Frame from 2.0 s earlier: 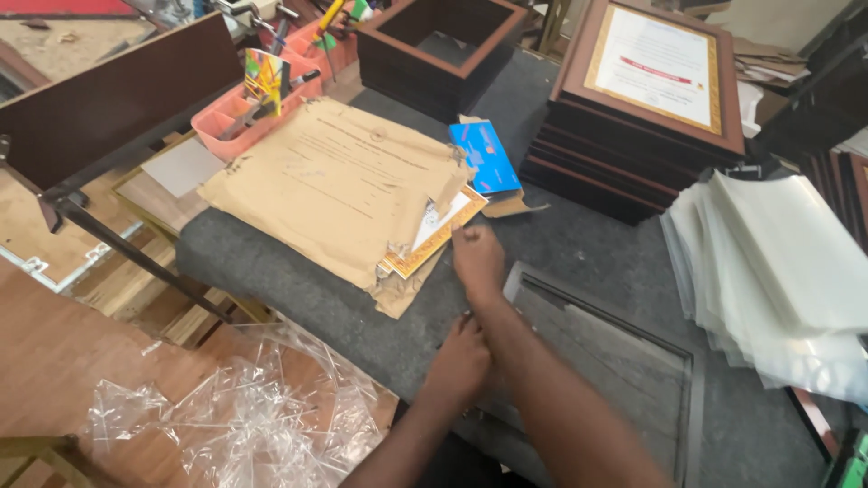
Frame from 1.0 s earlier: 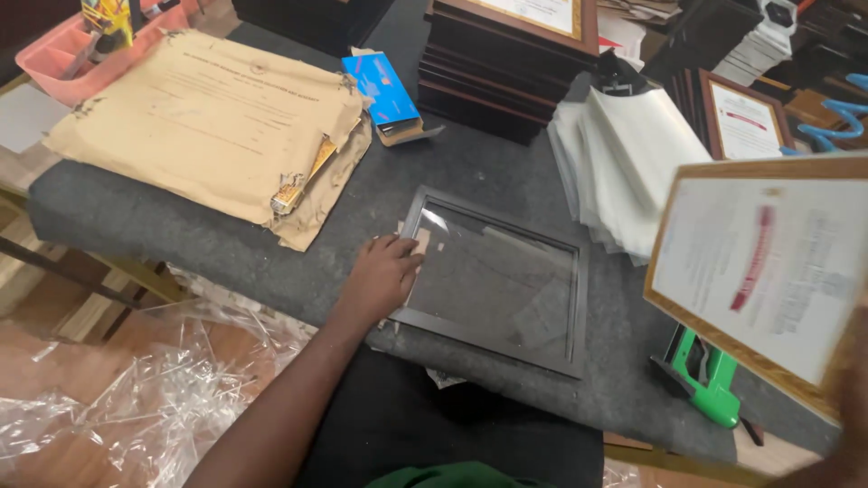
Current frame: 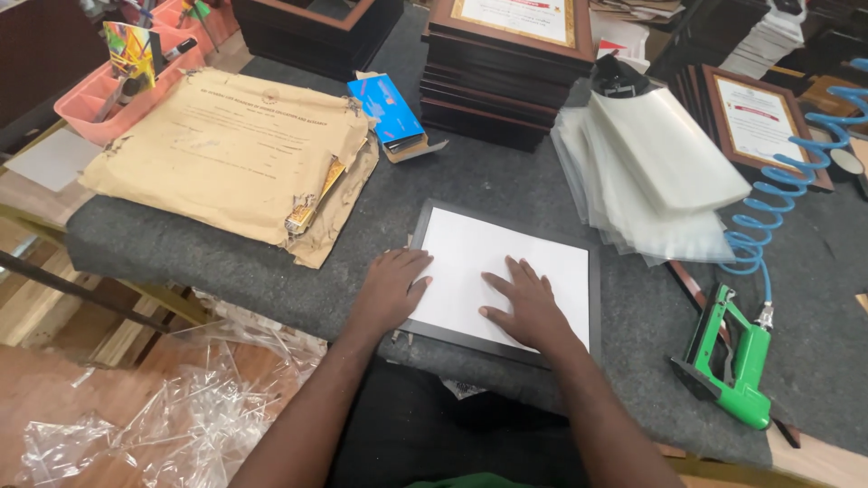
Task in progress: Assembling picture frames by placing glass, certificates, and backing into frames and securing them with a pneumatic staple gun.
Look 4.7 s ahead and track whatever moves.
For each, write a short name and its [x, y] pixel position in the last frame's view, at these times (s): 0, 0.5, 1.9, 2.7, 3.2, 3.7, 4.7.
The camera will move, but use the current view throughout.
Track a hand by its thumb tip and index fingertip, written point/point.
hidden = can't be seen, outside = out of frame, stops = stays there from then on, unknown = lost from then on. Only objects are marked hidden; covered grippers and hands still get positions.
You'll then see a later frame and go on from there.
gold-bordered certificate: [502, 281] [477, 272] [477, 272] [477, 272] [477, 272] [477, 272] hidden
brown backing board with hanger: hidden hidden outside outside outside [576, 287] [497, 281]
right hand: [482, 311]/[485, 274] [496, 304]/[503, 271] outside outside outside [658, 293]/[657, 271] [561, 301]/[597, 288]

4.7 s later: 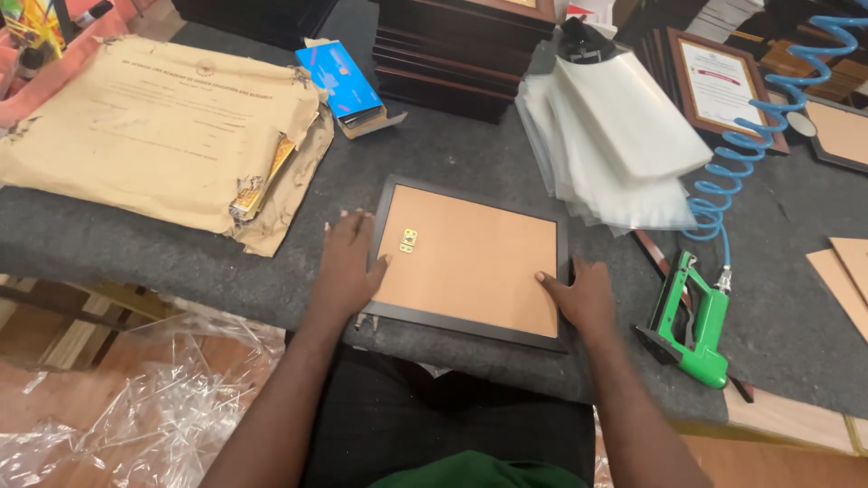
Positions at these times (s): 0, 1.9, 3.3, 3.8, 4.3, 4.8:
wooden picture frame with clear pane: [469, 262] [608, 281] [505, 274] stops
brown backing board with hanger: [469, 262] hidden [505, 274] stops
green pneumatic staple gun: [689, 323] hidden [693, 323] [746, 304] [488, 261] [451, 171]
left hand: [387, 258]/[375, 219] [458, 432]/[458, 431] [426, 298]/[403, 263] [422, 299]/[398, 268] [421, 294]/[404, 263] [417, 292]/[402, 261]

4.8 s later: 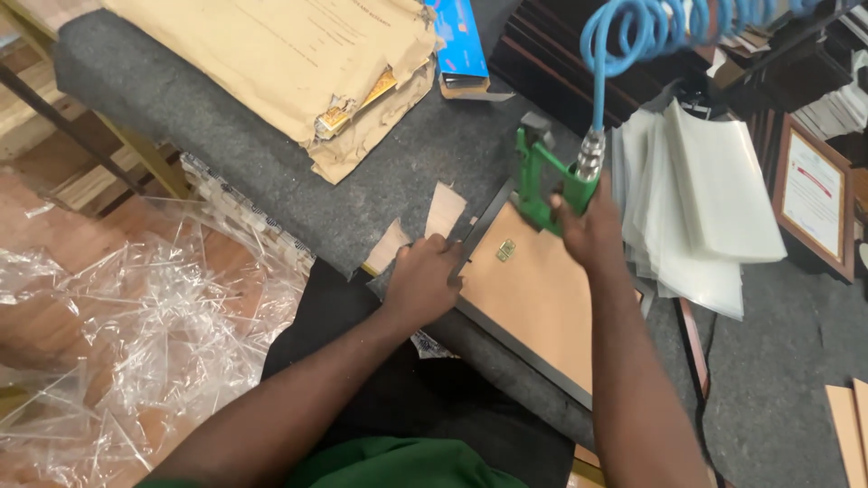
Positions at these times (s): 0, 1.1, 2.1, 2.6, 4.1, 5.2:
wooden picture frame with clear pane: [542, 296] [543, 296] [546, 334] [538, 339] [536, 332] [559, 355]
brown backing board with hanger: [540, 296] [542, 295] [552, 328] [534, 338] [534, 329] [553, 356]
green pneumatic staple gun: [553, 180] [605, 248] [526, 293] [607, 228] [701, 444] [580, 305]
left hand: [463, 283]/[460, 246] [488, 241]/[478, 234] [452, 282]/[462, 271] [446, 285]/[465, 273] [499, 277]/[515, 264] [476, 261]/[482, 250]
right hand: [552, 202]/[575, 180] [608, 251]/[636, 233] [528, 309]/[556, 286] [600, 241]/[637, 224] [703, 448]/[741, 448] [578, 319]/[603, 305]

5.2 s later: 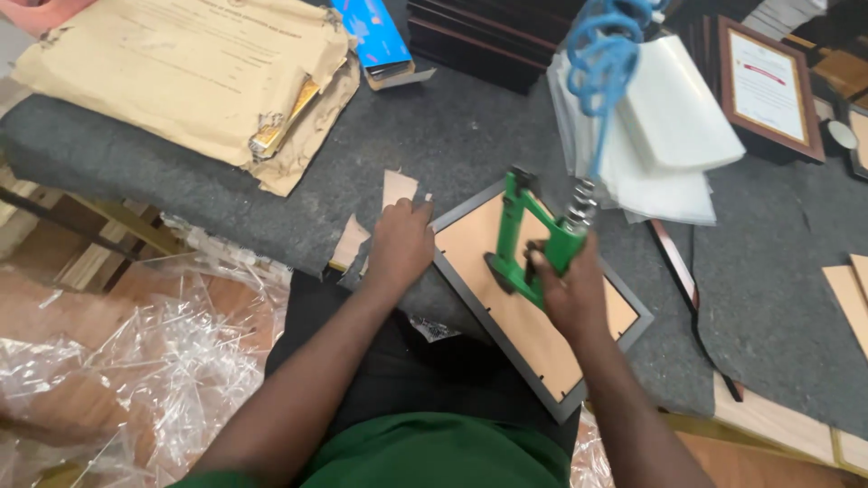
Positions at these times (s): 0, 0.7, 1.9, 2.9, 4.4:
wooden picture frame with clear pane: [537, 296] [527, 284] [511, 267] [514, 263] [516, 263]
brown backing board with hanger: [534, 298] [527, 284] [506, 267] [511, 263] [516, 261]
green pneumatic staple gun: [536, 241] [544, 145] [539, 248] [562, 134] [666, 324]
left hand: [431, 229]/[435, 217] [428, 234]/[449, 215] [449, 296]/[446, 253] [412, 253]/[431, 237] [472, 225]/[477, 203]
right hand: [537, 255]/[557, 234] [545, 156]/[576, 129] [547, 263]/[572, 236] [562, 144]/[595, 116] [664, 330]/[667, 316]

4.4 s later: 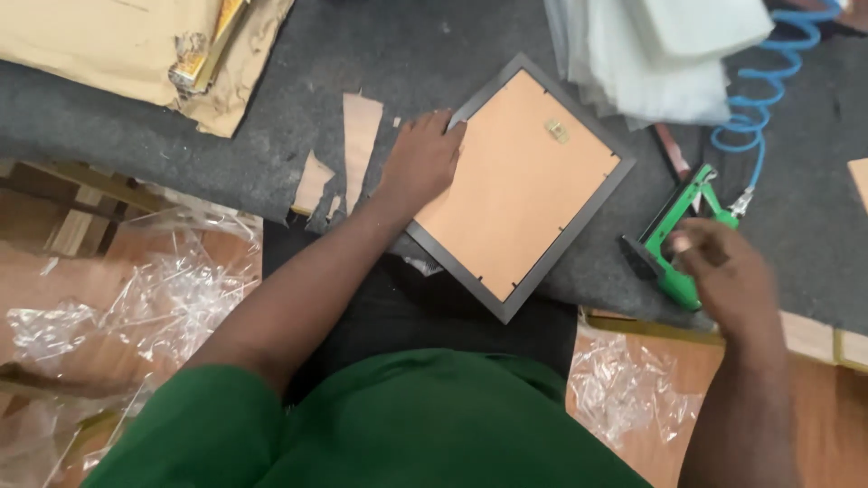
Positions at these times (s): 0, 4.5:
wooden picture frame with clear pane: [513, 187] outside
green pneumatic staple gun: [682, 241] [734, 238]
left hand: [460, 149]/[463, 122] outside
right hand: [678, 248]/[683, 232] [515, 200]/[518, 199]

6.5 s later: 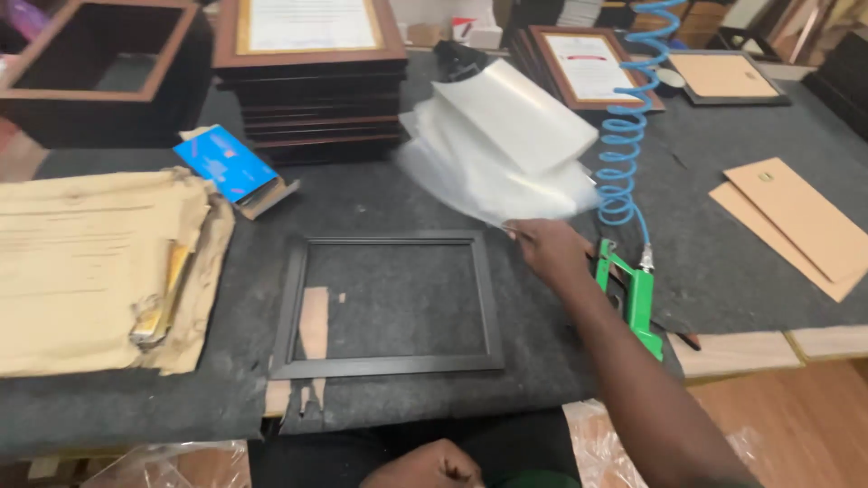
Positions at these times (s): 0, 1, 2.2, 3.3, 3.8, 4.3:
clear plastic sheet: [475, 183] [441, 368] [459, 380] [464, 378] [469, 388] [475, 385]
left hand: [481, 487]/outside [529, 416]/[526, 414] [529, 421]/[520, 423] [524, 419]/[512, 408] [529, 425]/[502, 425] [516, 421]/[500, 418]
right hand: [515, 239]/[510, 231] [541, 432]/[528, 402] [542, 440]/[526, 409] [547, 432]/[528, 401] [552, 430]/[533, 404] [558, 421]/[542, 402]

